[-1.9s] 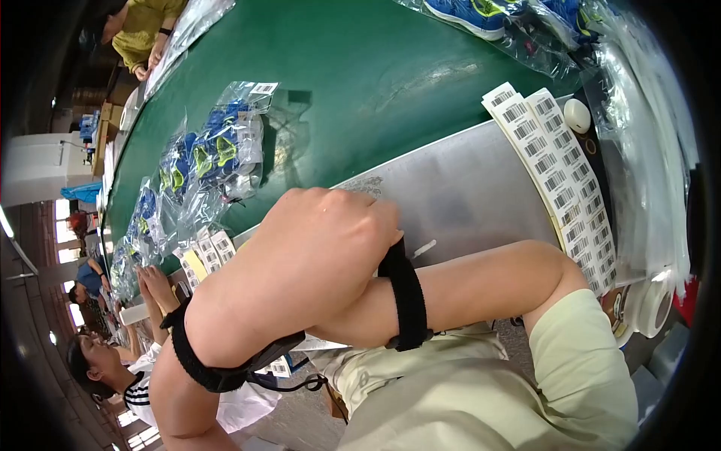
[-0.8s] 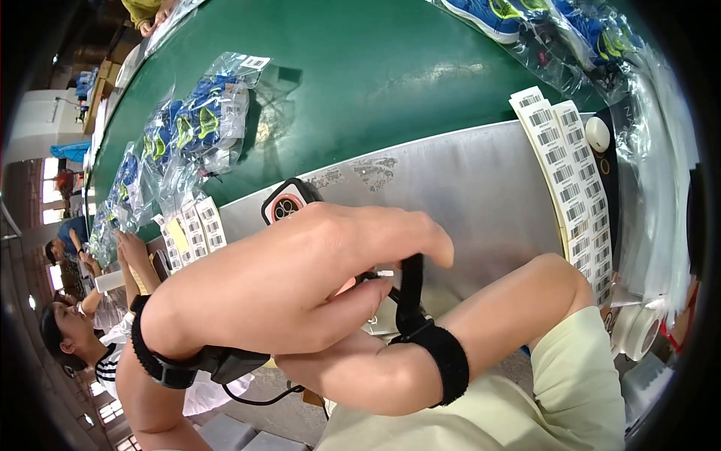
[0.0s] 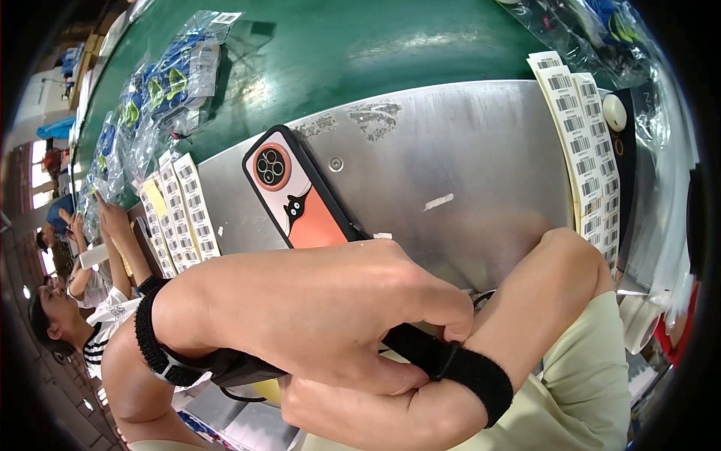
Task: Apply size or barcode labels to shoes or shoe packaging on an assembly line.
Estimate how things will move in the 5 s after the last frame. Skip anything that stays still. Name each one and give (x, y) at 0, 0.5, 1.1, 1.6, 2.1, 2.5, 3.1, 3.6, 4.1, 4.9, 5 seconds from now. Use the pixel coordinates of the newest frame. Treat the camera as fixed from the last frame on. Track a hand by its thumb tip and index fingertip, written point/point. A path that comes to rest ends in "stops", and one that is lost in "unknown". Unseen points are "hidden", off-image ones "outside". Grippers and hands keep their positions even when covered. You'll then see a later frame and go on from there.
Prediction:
yellow-backed label strip, nearly empty: hidden hidden hidden hidden hidden outside outside outside outside (225, 76) (215, 89)
left hand: (402, 382)/(443, 343) (409, 361)/(424, 330) (421, 312)/(384, 305) (457, 366)/(474, 309) (296, 266)/(240, 132) (440, 166)/(439, 114) (431, 177)/(426, 128) (405, 196)/(397, 147) (418, 186)/(411, 137) (220, 140)/(212, 124) (218, 132)/(226, 126)
right hand: (282, 333)/(277, 328) (277, 328)/(272, 323) (266, 312)/(260, 308) (265, 278)/(259, 276) unknown

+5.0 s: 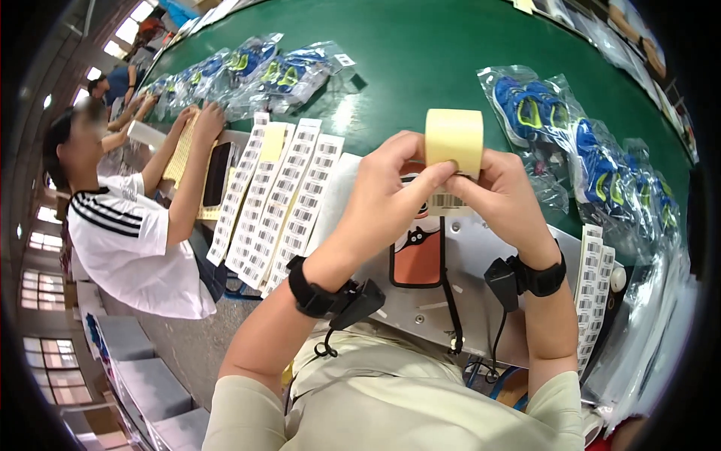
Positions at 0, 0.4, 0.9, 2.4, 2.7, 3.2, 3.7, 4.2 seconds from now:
yellow-backed label strip, nearly empty: (454, 142) (368, 114) hidden (470, 184) (467, 183) (360, 103) (373, 97) (378, 95)
left hand: (446, 169)/(440, 166) (410, 157)/(410, 149) (496, 181)/(486, 169) (466, 257)/(453, 252) (447, 242)/(432, 238) (395, 151)/(394, 145) (399, 140)/(397, 136) (404, 157)/(400, 152)
right hand: (448, 179)/(443, 171) (383, 234)/(378, 219) (332, 217)/(334, 211) (326, 294)/(322, 286) (303, 326)/(287, 312) (291, 266)/(308, 252) (336, 207)/(346, 200) (338, 178)/(345, 171)

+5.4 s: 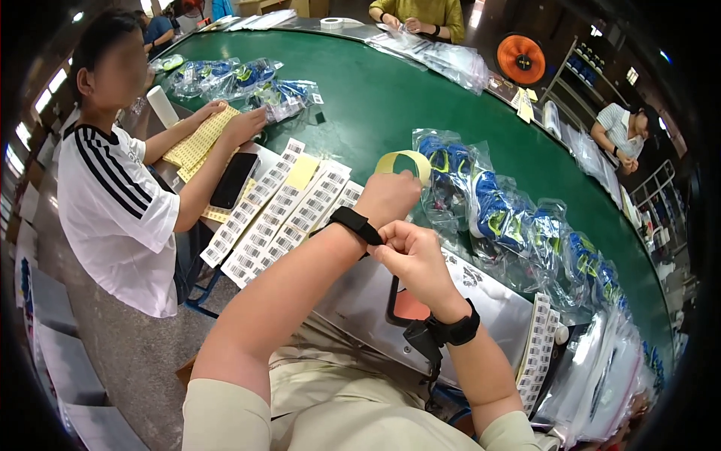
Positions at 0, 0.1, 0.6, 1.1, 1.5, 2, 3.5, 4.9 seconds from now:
yellow-backed label strip, nearly empty: (406, 158) (396, 162) (433, 169) (415, 161) (413, 162) (421, 152) (388, 245) (368, 267)
small white barcode sticker: hidden hidden hidden hidden hidden hidden (402, 268) (462, 98)
small white barcode sticker: hidden hidden hidden hidden hidden hidden (391, 286) (374, 290)
left hand: (406, 194)/(403, 192) (406, 198)/(407, 194) (420, 201)/(419, 197) (414, 178)/(405, 174) (407, 193)/(403, 190) (413, 178)/(407, 178) (386, 275)/(391, 264) (365, 288)/(358, 266)
right hand: (375, 249)/(376, 247) (375, 245)/(374, 242) (377, 223)/(383, 227) (363, 243)/(377, 230) (360, 254)/(378, 238) (379, 240)/(397, 233) (413, 273)/(414, 265) (452, 119)/(469, 110)

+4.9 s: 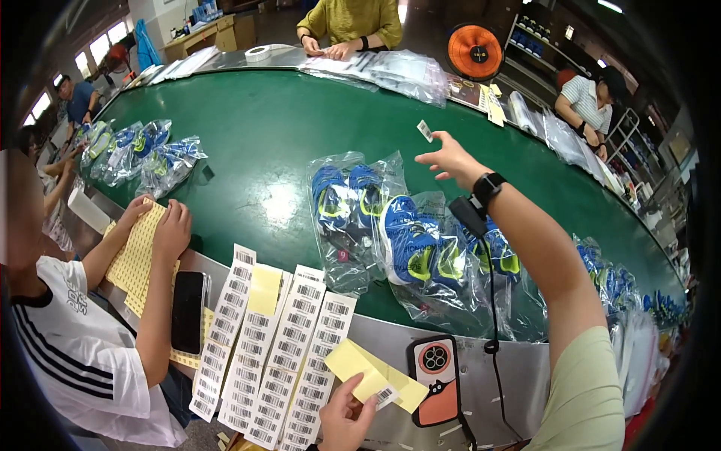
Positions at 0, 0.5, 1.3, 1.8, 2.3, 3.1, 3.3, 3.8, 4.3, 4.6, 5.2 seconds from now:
yellow-backed label strip, nearly empty: (370, 374) (365, 379) (363, 381) (361, 373) (366, 369) (375, 362) (388, 365) (355, 393) stops
bagged pair of blue shoes: (493, 255) (493, 255) (493, 255) (485, 231) (495, 228) stops
small white barcode sticker: (425, 131) (419, 133) (369, 156) stops
small white barcode sticker: (384, 396) (385, 405) (381, 402) (367, 396) (376, 394) (395, 392) hidden hidden hidden hidden (371, 406)
left hand: (374, 398)/(358, 376) (370, 405)/(357, 384) (364, 405)/(352, 382) (354, 395)/(336, 374) (362, 394)/(358, 380) (373, 392)/(369, 379) (395, 394)/(392, 376) (394, 403)/(394, 388) (391, 397)/(388, 384) (379, 397)/(374, 386) (357, 392)/(355, 391)
right hand: (417, 160)/(432, 139) (423, 149)/(427, 140) (431, 159)/(427, 144) (483, 246)/(476, 223) (430, 197)/(437, 194) (416, 342)/(425, 340) (418, 378)/(425, 382) (421, 393)/(417, 390) (415, 395)/(414, 397) (399, 400)/(403, 391) (387, 401)/(391, 396)

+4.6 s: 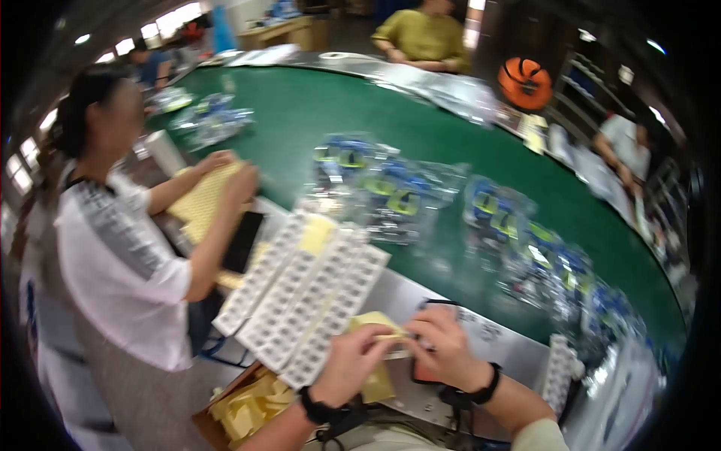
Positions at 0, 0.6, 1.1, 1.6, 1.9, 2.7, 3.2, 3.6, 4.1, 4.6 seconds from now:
yellow-backed label strip, nearly empty: (377, 335) (378, 328) (378, 322) (376, 320) (377, 319) (378, 317) (377, 317) (377, 316) (380, 317) (391, 318)
small white barcode sticker: hidden (385, 345) (395, 339) (390, 337) (391, 337) (391, 333) (393, 333) (388, 331) (389, 330) (394, 333)
left hand: (393, 341)/(391, 332) (376, 333)/(375, 331) (381, 338)/(383, 324) (383, 331)/(385, 328) (385, 331)/(387, 328) (381, 329)/(383, 326) (385, 330)/(388, 325) (380, 328)/(384, 324) (382, 335)/(384, 319) (381, 338)/(385, 310)
right hand: (411, 343)/(416, 334) (400, 342)/(405, 336) (405, 333)/(406, 324) (404, 335)/(404, 326) (403, 337)/(405, 329) (405, 335)/(407, 329) (404, 333)/(405, 325) (405, 338)/(402, 322) (401, 332)/(404, 322) (412, 332)/(416, 327)

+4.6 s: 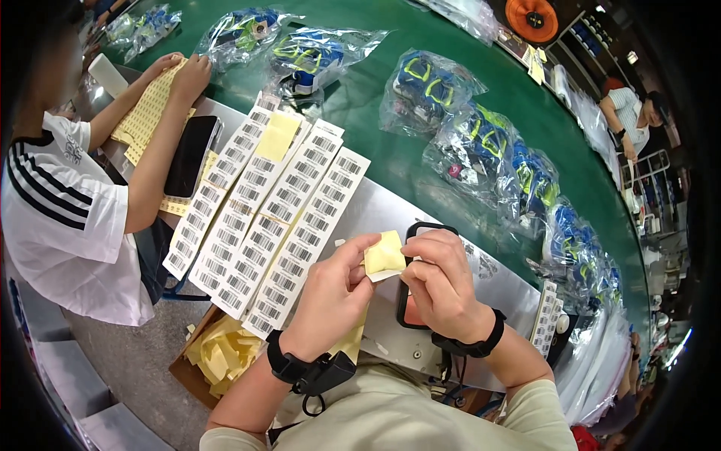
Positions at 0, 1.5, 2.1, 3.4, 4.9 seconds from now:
yellow-backed label strip, nearly empty: (383, 255) (366, 266) (271, 376) hidden hidden
full barcode label strip: (309, 239) (309, 239) (307, 240) (378, 301) (365, 298)
small white barcode sticker: (388, 274) (361, 41) hidden hidden hidden
small white barcode sticker: hidden hidden hidden (425, 239) (431, 60)
left hand: (370, 278)/(374, 241) (363, 295)/(356, 267) (240, 363)/(235, 365) (402, 255)/(416, 221) (269, 153)/(277, 136)
right hand: (411, 276)/(419, 272) (369, 38)/(370, 36) (375, 172)/(385, 164) (445, 248)/(437, 225) (435, 60)/(435, 63)

